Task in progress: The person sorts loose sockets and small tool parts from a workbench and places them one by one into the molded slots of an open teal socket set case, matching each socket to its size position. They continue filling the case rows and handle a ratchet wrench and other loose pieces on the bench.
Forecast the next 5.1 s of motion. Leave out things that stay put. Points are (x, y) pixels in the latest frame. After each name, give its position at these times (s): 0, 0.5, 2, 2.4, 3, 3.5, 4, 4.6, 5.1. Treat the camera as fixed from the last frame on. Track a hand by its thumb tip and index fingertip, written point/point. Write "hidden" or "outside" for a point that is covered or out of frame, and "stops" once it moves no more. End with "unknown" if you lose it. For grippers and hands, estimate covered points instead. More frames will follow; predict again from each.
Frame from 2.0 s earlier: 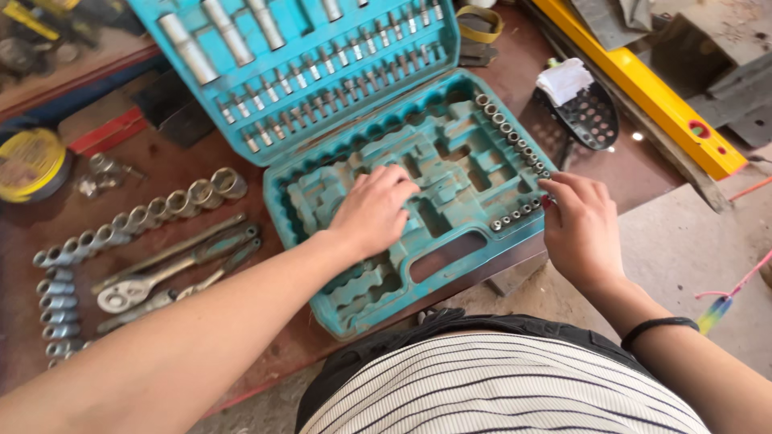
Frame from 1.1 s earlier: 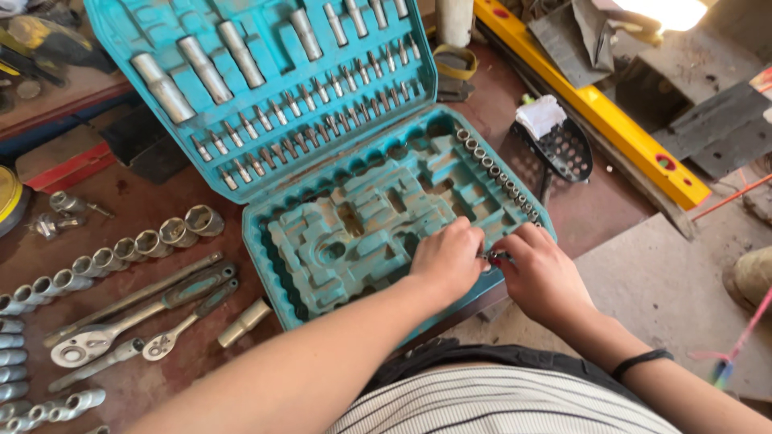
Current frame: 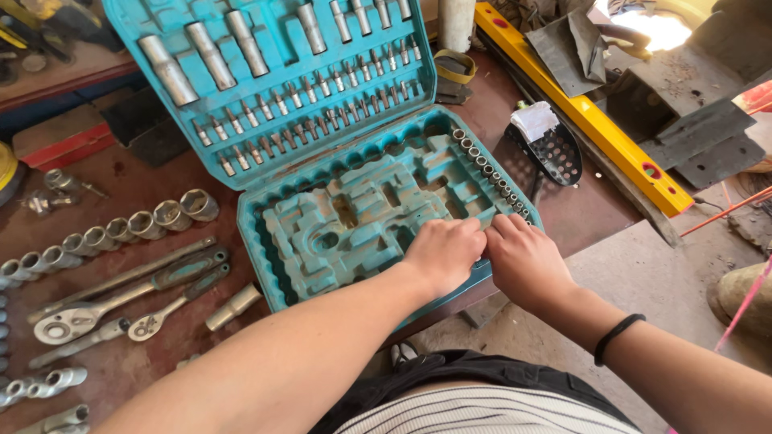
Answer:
small chrome socket: hidden hidden (320, 236) (320, 231) (265, 247) hidden hidden hidden hidden
small chrome socket: hidden hidden (490, 206) (498, 191) (398, 210) (222, 360) (213, 381) hidden hidden
left hand: (468, 252)/(470, 255) (474, 252)/(469, 254) (311, 232)/(309, 239) (313, 225)/(310, 231) (266, 245)/(262, 248) (173, 364)/(171, 360) (153, 404)/(154, 401) (190, 363)/(193, 356) (163, 383)/(163, 379)
right hand: (497, 254)/(494, 251) (490, 249)/(497, 248) (502, 201)/(510, 196) (511, 182)/(517, 178) (413, 208)/(408, 204) (225, 351)/(231, 341) (217, 372)/(220, 367) (215, 353)/(222, 349) (192, 367)/(202, 362)

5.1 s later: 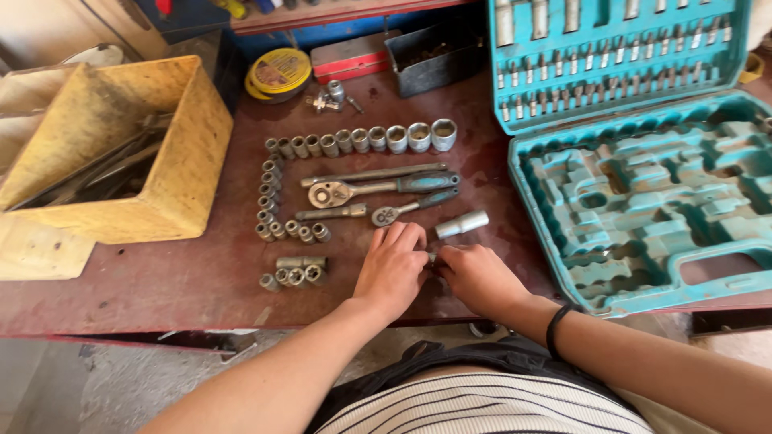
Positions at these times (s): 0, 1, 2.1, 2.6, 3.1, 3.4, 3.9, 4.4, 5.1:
small chrome socket: outside outside outside outside outside outside (590, 185) (417, 281) (407, 273)
small chrome socket: outside outside outside outside outside outside (598, 214) (463, 274) hidden
left hand: (419, 274)/(421, 271) (381, 269)/(382, 256) (713, 244)/(709, 239) outside outside outside (573, 193)/(564, 189) (415, 286)/(409, 279) (405, 281)/(408, 271)
right hand: (441, 270)/(447, 269) (470, 257)/(463, 245) outside outside outside outside (597, 216)/(599, 213) (467, 274)/(468, 267) (432, 279)/(437, 275)

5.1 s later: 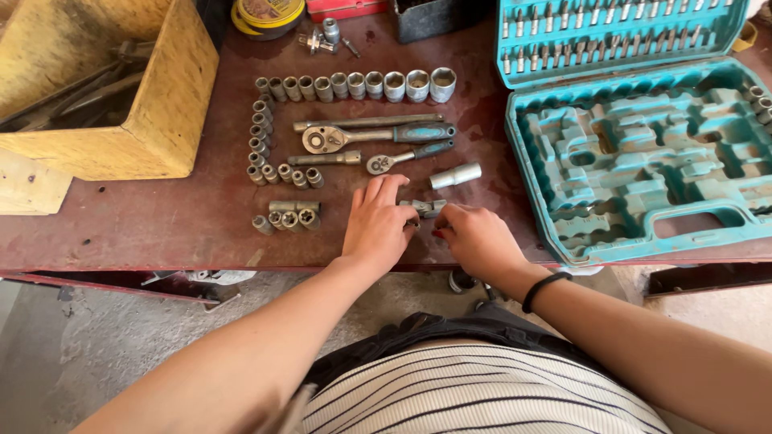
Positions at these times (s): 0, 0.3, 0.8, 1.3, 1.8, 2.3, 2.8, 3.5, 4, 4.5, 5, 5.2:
left hand: (410, 232)/(413, 222) (403, 230)/(411, 214) (398, 226)/(409, 219) (419, 178)/(420, 173) (644, 169)/(653, 169) (715, 212)/(740, 203) (771, 203)/outside outside outside outside (755, 150)/(748, 143) (673, 127)/(663, 124)
right hand: (438, 230)/(443, 227) (431, 225)/(433, 220) (429, 224)/(430, 218) (557, 181)/(552, 180) outside outside outside outside outside outside outside (682, 158)/(689, 150)

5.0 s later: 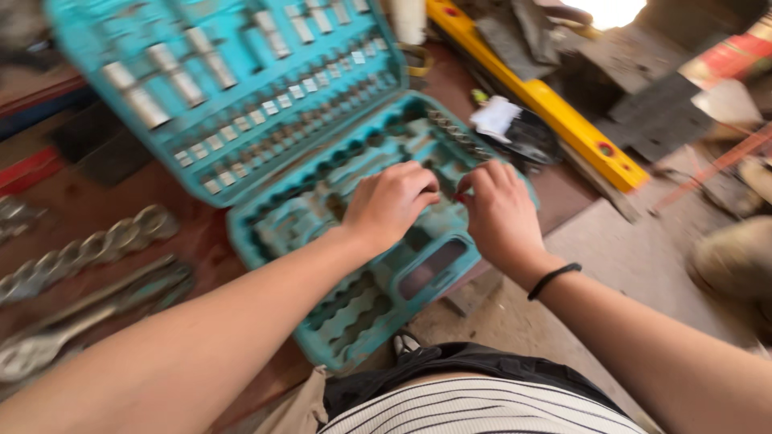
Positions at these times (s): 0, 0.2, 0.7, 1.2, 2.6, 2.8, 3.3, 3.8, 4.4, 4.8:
small chrome socket: (437, 193) (347, 214) (171, 325) (150, 397) hidden hidden hidden hidden hidden hidden
small chrome socket: (458, 198) (373, 230) (260, 328) (214, 397) hidden hidden hidden hidden hidden hidden
left hand: (436, 198)/(431, 192) (349, 214)/(343, 210) (171, 322)/(169, 312) (161, 393)/(152, 369) (161, 389)/(176, 354) (142, 404)/(161, 355) (107, 359)/(109, 325) (381, 248)/(391, 227) (483, 218)/(487, 208) (469, 192)/(482, 190)
right hand: (467, 199)/(462, 190) (385, 228)/(383, 220) (271, 310)/(269, 304) (227, 375)/(229, 368) (209, 380)/(206, 373) (213, 371)/(213, 357) (348, 281)/(351, 269) (498, 230)/(507, 191) (514, 199)/(523, 182) (519, 201)/(515, 190)

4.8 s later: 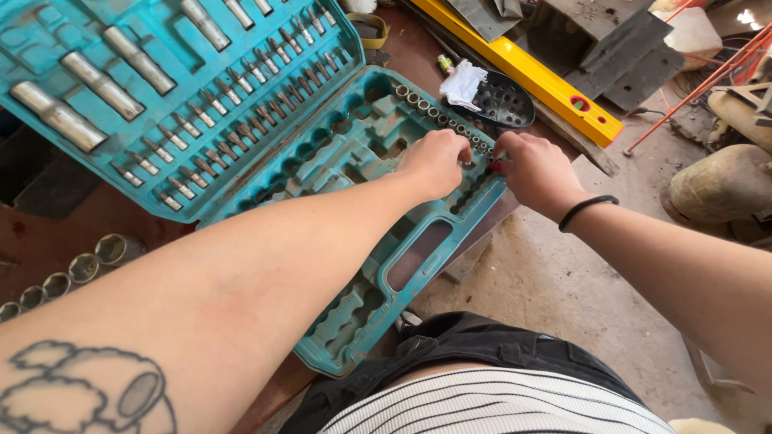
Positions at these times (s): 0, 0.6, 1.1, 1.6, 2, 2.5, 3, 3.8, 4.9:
tiny chrome socket: (493, 157) (501, 156) (484, 154) (468, 151) (272, 241) (202, 345) (250, 372) (215, 411) (197, 425)
left hand: (452, 165)/(465, 161) (456, 157)/(469, 152) (483, 162)/(491, 149) (467, 158)/(470, 149) (272, 252)/(266, 230) (176, 370)/(179, 348) outside outside outside
right hand: (504, 166)/(499, 155) (519, 158)/(513, 150) (508, 165)/(503, 153) (472, 149)/(472, 142) (291, 242)/(280, 233) (222, 351)/(229, 335) (254, 381)/(254, 365) (225, 431)/(221, 405) (204, 433)/(193, 420)

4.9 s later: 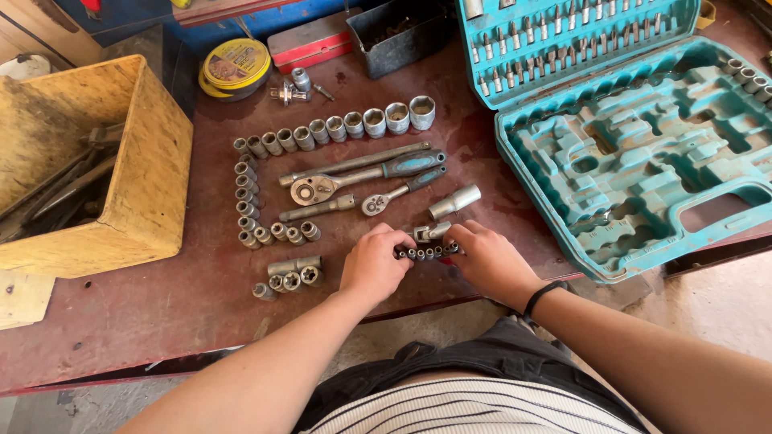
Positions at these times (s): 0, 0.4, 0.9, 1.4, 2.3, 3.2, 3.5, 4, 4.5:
tiny chrome socket: hidden hidden hidden hidden hidden outside outside (756, 136) (743, 135)
left hand: (411, 265)/(413, 250) (412, 266)/(411, 253) (410, 268)/(407, 249) (401, 273)/(394, 242) (690, 178)/(699, 140) (701, 213)/(720, 162) (692, 221)/(711, 168) (741, 139)/(743, 140) (749, 145)/(742, 143)
right hand: (453, 257)/(448, 244) (452, 260)/(450, 247) (455, 259)/(457, 238) (495, 250)/(514, 231) outside outside outside outside/(770, 134) outside

